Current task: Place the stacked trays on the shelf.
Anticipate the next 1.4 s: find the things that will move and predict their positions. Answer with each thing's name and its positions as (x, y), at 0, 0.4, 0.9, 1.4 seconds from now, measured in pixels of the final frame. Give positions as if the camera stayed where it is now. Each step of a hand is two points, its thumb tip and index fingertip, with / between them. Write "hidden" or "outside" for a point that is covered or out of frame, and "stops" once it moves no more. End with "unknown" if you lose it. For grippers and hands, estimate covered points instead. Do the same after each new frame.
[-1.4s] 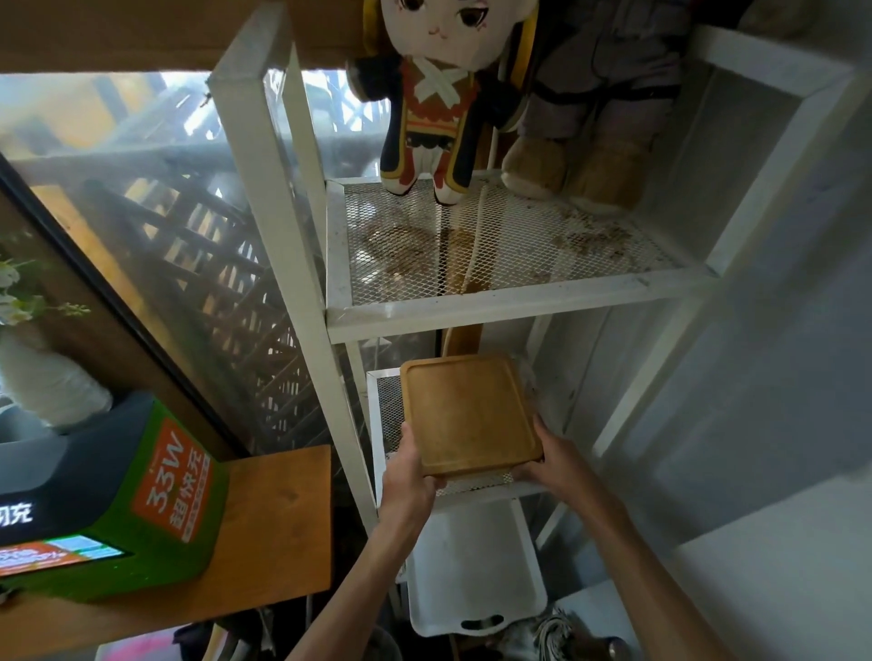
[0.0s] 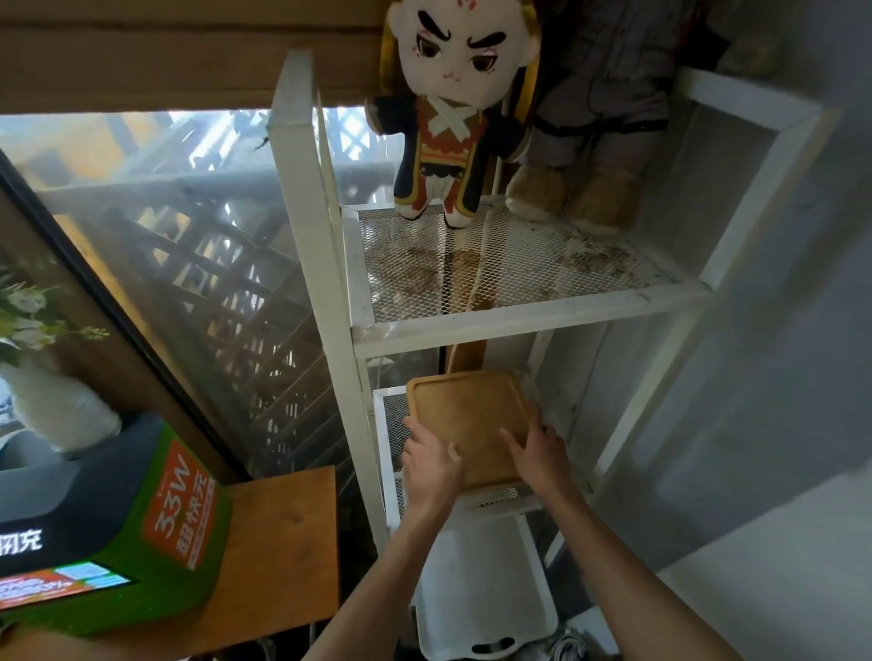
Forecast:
left hand: (456, 447)/(406, 418) (442, 460)/(421, 432) (456, 476)/(442, 438) (453, 498)/(455, 451)
right hand: (501, 427)/(538, 404) (504, 430)/(537, 412) (501, 467)/(521, 429) (500, 474)/(515, 440)

